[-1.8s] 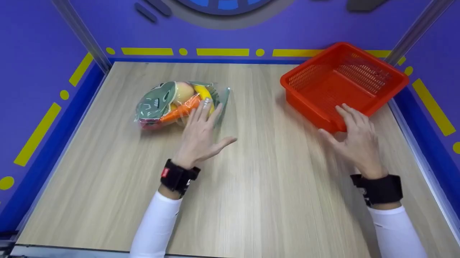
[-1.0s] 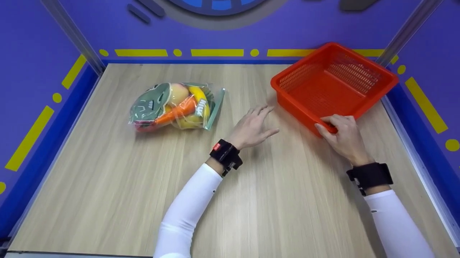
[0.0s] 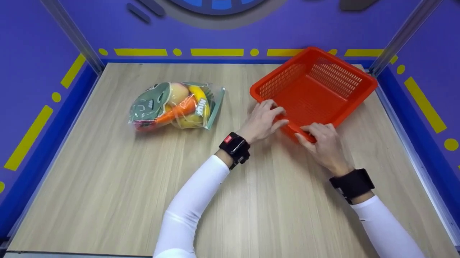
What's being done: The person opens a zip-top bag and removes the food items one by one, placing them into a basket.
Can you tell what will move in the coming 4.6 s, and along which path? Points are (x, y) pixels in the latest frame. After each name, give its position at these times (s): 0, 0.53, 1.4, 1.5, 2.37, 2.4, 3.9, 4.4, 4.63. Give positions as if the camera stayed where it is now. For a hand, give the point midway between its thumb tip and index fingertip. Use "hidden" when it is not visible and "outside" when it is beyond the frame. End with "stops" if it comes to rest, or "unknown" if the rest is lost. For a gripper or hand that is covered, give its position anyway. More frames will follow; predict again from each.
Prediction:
red plastic basket: (313, 92) (294, 99) (295, 98) (298, 99) (317, 104) stops
left hand: (288, 123) (269, 132) (291, 150) (287, 148) (273, 133) (273, 132) (197, 131) (189, 127) (181, 121)
right hand: (300, 135) (280, 145) (318, 130) (319, 131) (313, 136) (313, 136) (221, 115) stops

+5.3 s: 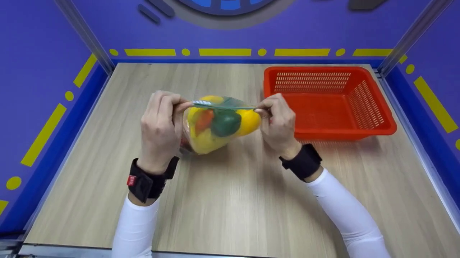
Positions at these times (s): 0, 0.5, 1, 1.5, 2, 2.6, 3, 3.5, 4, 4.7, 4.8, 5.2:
clear zip-top bag: (214, 125) (240, 141) (260, 146) (263, 150) (266, 149) (263, 151) (263, 153) (263, 154) (264, 153) stops
dark green avocado: (226, 123) (248, 137) (266, 140) (272, 143) (270, 147) stops
yellow lemon: (247, 122) (277, 132) (301, 140) (304, 142) (310, 149) stops
orange carrot with green top: (203, 120) (226, 138) (246, 142) (252, 143) (255, 141) stops
yellow banana: (203, 105) (221, 123) (243, 125) (248, 125) stops
left hand: (189, 105) (198, 101) (218, 101) (245, 112) (241, 113) (261, 118) (304, 128) (320, 125) (310, 124) (265, 115) (258, 113) (236, 110)
right hand: (260, 109) (283, 102) (304, 105) (304, 115) (333, 111) (327, 120) (326, 120) (322, 122) (328, 120) (338, 116) stops

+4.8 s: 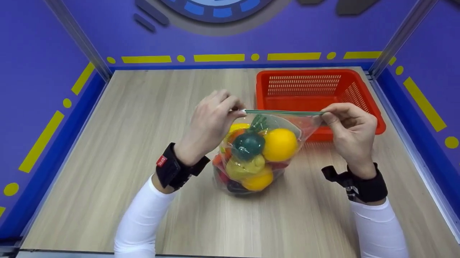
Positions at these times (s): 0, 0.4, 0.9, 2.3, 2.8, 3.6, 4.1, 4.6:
dark green avocado: (248, 145) (248, 145) (248, 145) (248, 145) (248, 145) (248, 145) (232, 144) (234, 143)
left hand: (247, 115) (226, 113) (210, 110) (216, 117) (234, 120) stops
right hand: (324, 116) (326, 115) (328, 113) (263, 125) (259, 150) (252, 137) (238, 149) (229, 146)

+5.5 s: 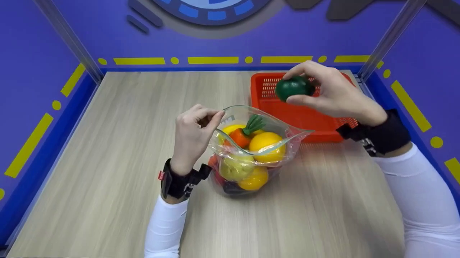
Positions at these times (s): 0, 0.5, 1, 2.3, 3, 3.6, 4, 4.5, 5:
dark green avocado: (294, 89) (299, 90) (304, 103) (310, 126) stops
yellow lemon: (267, 147) (267, 147) (267, 147) (267, 147) (267, 147) (258, 147) (259, 145) (267, 118) (290, 88)
right hand: (289, 95) (293, 92) (300, 105) (285, 91) (255, 148) (257, 155) (256, 153) (267, 129) (289, 93)

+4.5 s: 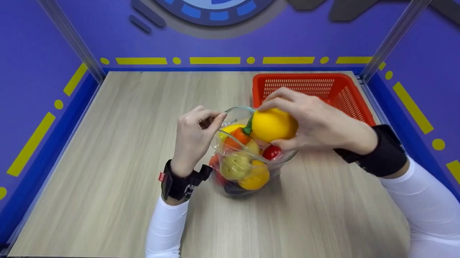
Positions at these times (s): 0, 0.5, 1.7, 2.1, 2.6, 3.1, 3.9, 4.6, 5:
yellow lemon: (274, 125) (294, 91) (277, 108) (282, 117) stops
orange carrot with green top: (238, 138) (238, 138) (238, 138) (238, 138) (238, 138) (238, 138) (231, 140) (237, 137) (259, 127)
right hand: (270, 130) (291, 94) (275, 112) (279, 105) (279, 96) (257, 146) (240, 140) (246, 133) (270, 130)

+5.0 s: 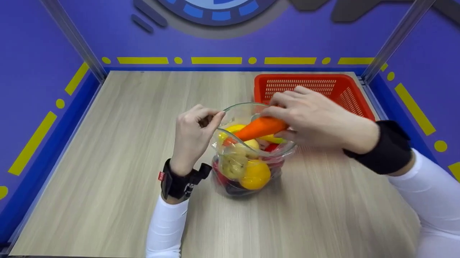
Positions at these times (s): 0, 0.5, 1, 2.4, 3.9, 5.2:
orange carrot with green top: (262, 128) (305, 86) (304, 90) (299, 112) stops
yellow banana: (236, 130) (236, 130) (236, 130) (236, 130) (223, 138) (245, 112)
right hand: (272, 130) (315, 93) (313, 96) (303, 102) (233, 141) (250, 111)

